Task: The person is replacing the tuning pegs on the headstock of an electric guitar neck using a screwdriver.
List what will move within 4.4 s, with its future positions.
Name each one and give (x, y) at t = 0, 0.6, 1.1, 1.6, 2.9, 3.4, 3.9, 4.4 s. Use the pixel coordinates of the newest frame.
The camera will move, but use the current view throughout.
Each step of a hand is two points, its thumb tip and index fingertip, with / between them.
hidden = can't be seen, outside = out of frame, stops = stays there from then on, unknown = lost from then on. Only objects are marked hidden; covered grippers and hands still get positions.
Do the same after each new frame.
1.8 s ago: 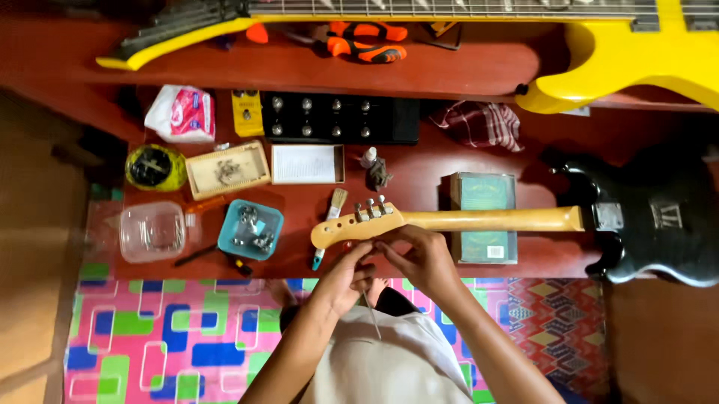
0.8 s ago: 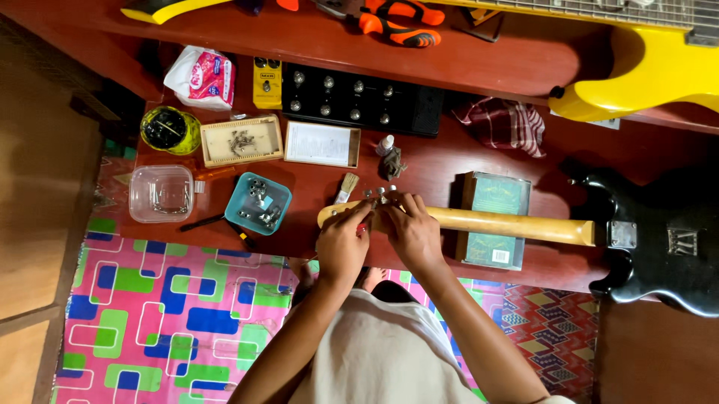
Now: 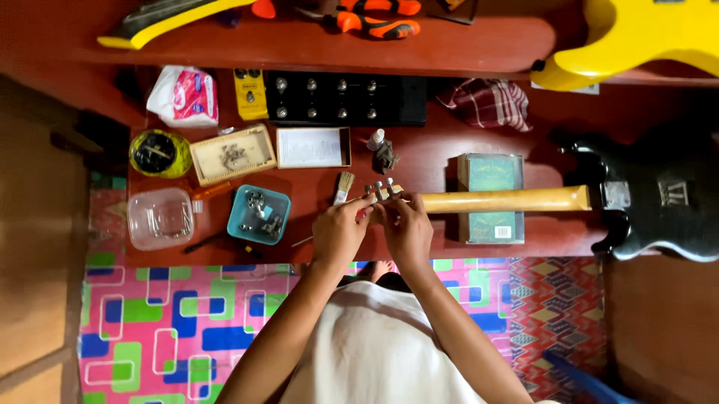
red-handled screwdriver: (348, 221) (356, 213) (354, 212) (355, 223) (428, 209) (424, 206) (415, 206) (417, 199)
left hand: (368, 213)/(371, 203) (365, 211)/(369, 207) (362, 210)/(367, 206) (378, 202)/(392, 214) (376, 205)/(380, 202) (375, 208)/(382, 198) (443, 216)/(445, 200) (426, 192)/(417, 189)
right hand: (376, 206)/(383, 206) (379, 206)/(385, 210) (382, 212)/(385, 206) (355, 265)/(355, 242) (430, 206)/(419, 207) (418, 204)/(414, 204) (401, 216)/(397, 214) (412, 207)/(404, 209)

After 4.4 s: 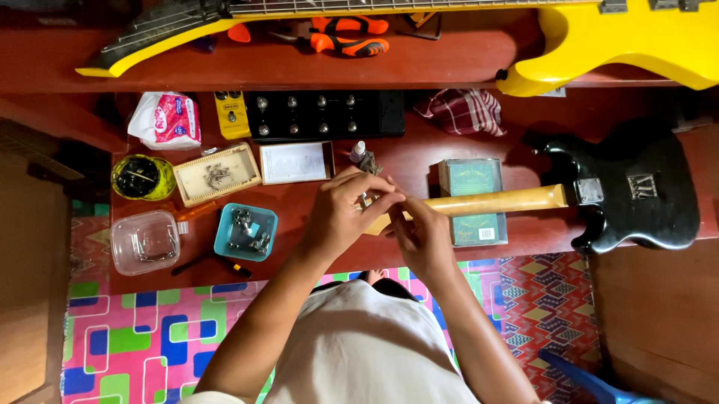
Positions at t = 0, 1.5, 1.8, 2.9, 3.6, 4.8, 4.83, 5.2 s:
red-handled screwdriver: (395, 202) (387, 196) (389, 199) (393, 202) (388, 202) (382, 192) (382, 191) (392, 198)
left hand: (403, 195)/(395, 192) (392, 204)/(396, 191) (395, 210)/(396, 191) (402, 210)/(404, 194) (396, 206)/(397, 195) (394, 200)/(398, 184) (394, 200)/(398, 185) (402, 206)/(405, 194)
right hand: (392, 210)/(384, 212) (384, 210)/(394, 198) (381, 206)/(389, 202) (380, 210)/(397, 206) (378, 216)/(380, 203) (378, 201)/(388, 197) (379, 199)/(389, 198) (390, 204)/(390, 201)

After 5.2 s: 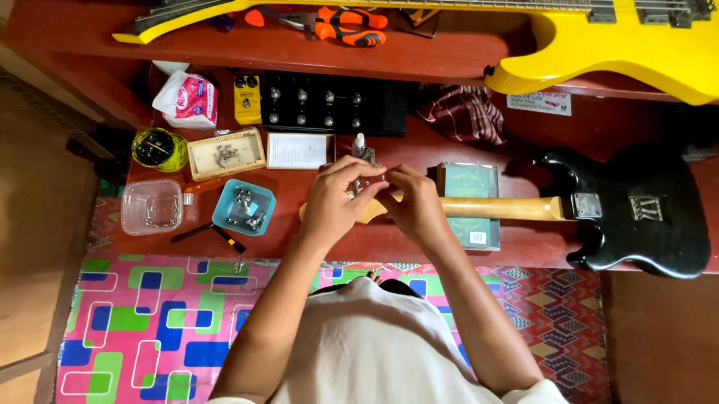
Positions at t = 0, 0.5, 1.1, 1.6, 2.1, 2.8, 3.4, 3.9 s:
red-handled screwdriver: (379, 180) (372, 178) (377, 180) (373, 177) (355, 126) (307, 197) (390, 180) (386, 186)
left hand: (386, 185)/(388, 172) (379, 183)/(381, 167) (387, 192)/(391, 170) (380, 182)/(378, 172) (351, 117)/(364, 89) (291, 181)/(289, 165) (345, 198)/(355, 177) (346, 200)/(352, 195)
right hand: (379, 188)/(379, 186) (372, 189)/(371, 184) (375, 191)/(383, 192) (375, 191)/(373, 183) (357, 162)/(365, 148) (368, 220)/(361, 210) (380, 180)/(380, 188) (377, 189)/(374, 192)

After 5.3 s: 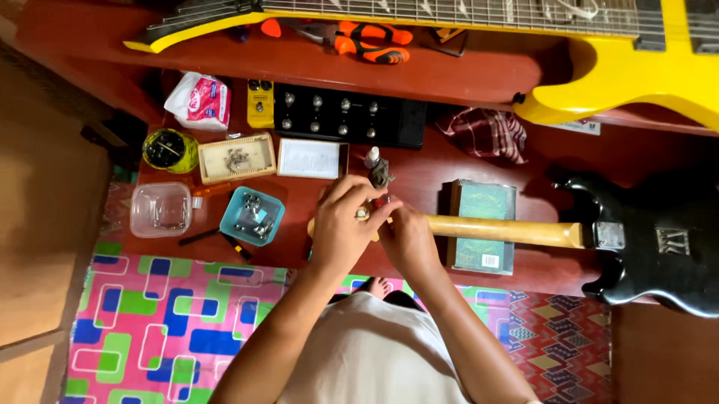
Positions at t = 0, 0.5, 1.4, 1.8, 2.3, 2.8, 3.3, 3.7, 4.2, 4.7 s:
red-handled screwdriver: (383, 202) (385, 197) (245, 221) (201, 229) (233, 227) (271, 225) (331, 186) (330, 190) (330, 192) (322, 196)
chrome tuning peg: hidden hidden (254, 222) (259, 222) (224, 206) (301, 244) (352, 205) stops
left hand: (394, 203)/(386, 194) (396, 204)/(402, 188) (205, 208)/(223, 214) (217, 212)/(233, 222) (214, 213)/(222, 193) (294, 235)/(297, 233) (353, 194)/(353, 195) (353, 195)/(354, 188) (344, 200)/(344, 194) (347, 203)/(344, 186)
right hand: (381, 217)/(379, 213) (383, 207)/(385, 206) (266, 219)/(269, 220) (270, 222)/(273, 228) (236, 201)/(237, 199) (311, 245)/(311, 238) (349, 217)/(353, 207) (353, 210)/(351, 206) (360, 220)/(355, 211) (361, 222)/(361, 215)

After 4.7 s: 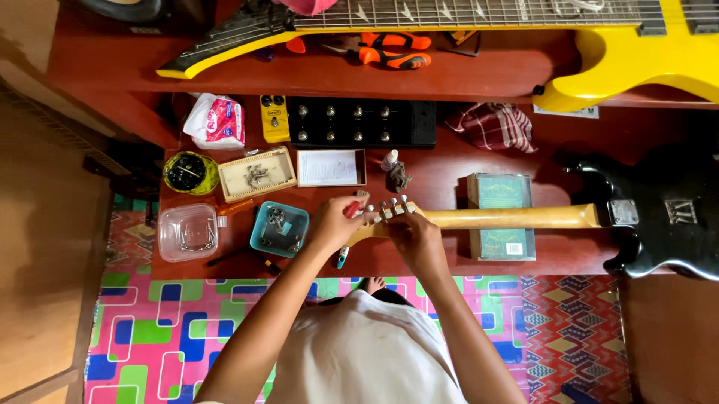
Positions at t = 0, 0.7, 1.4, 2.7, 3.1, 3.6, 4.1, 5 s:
red-handled screwdriver: (351, 210) (215, 261) (245, 254) (309, 245) (357, 229) stops
left hand: (377, 214)/(370, 198) (223, 264)/(228, 239) (260, 241)/(262, 239) (328, 236)/(330, 230) (368, 226)/(373, 219) stops
right hand: (389, 231)/(388, 224) (305, 234)/(302, 234) (299, 230)/(298, 236) (386, 224)/(390, 220) (387, 222)/(383, 219) (385, 225)/(382, 222) (385, 226)/(385, 224) (382, 234)/(381, 222)

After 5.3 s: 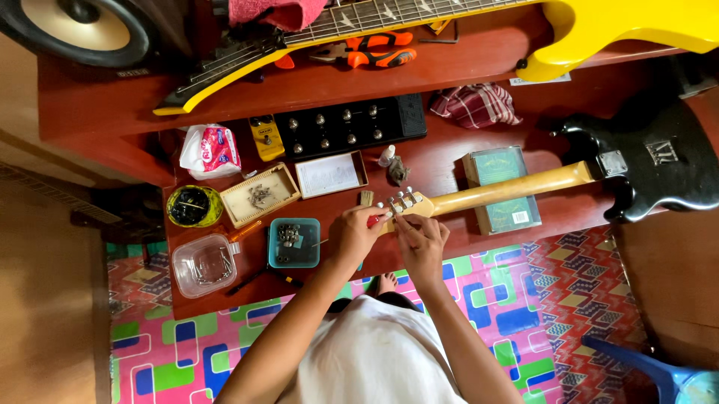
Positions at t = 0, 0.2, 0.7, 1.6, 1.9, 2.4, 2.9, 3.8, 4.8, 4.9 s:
red-handled screwdriver: (371, 222) (367, 219) (451, 215) (437, 210) (435, 209) (430, 203) (430, 198) stops
left hand: (384, 218)/(386, 212) (377, 206)/(380, 205) (424, 207)/(420, 176) (390, 218)/(393, 214) (391, 218)/(392, 213) (441, 212)/(438, 182) (434, 203)/(436, 194) (429, 197)/(437, 181) (439, 198)/(435, 175) (431, 198)/(436, 186)
right hand: (397, 226)/(395, 217) (410, 229)/(404, 217) (438, 219)/(431, 220) (433, 205)/(428, 207) (430, 205)/(427, 208) (419, 214)/(418, 203) (427, 216)/(420, 194) (413, 208)/(416, 193) (417, 207)/(426, 192) (425, 209)/(419, 198)

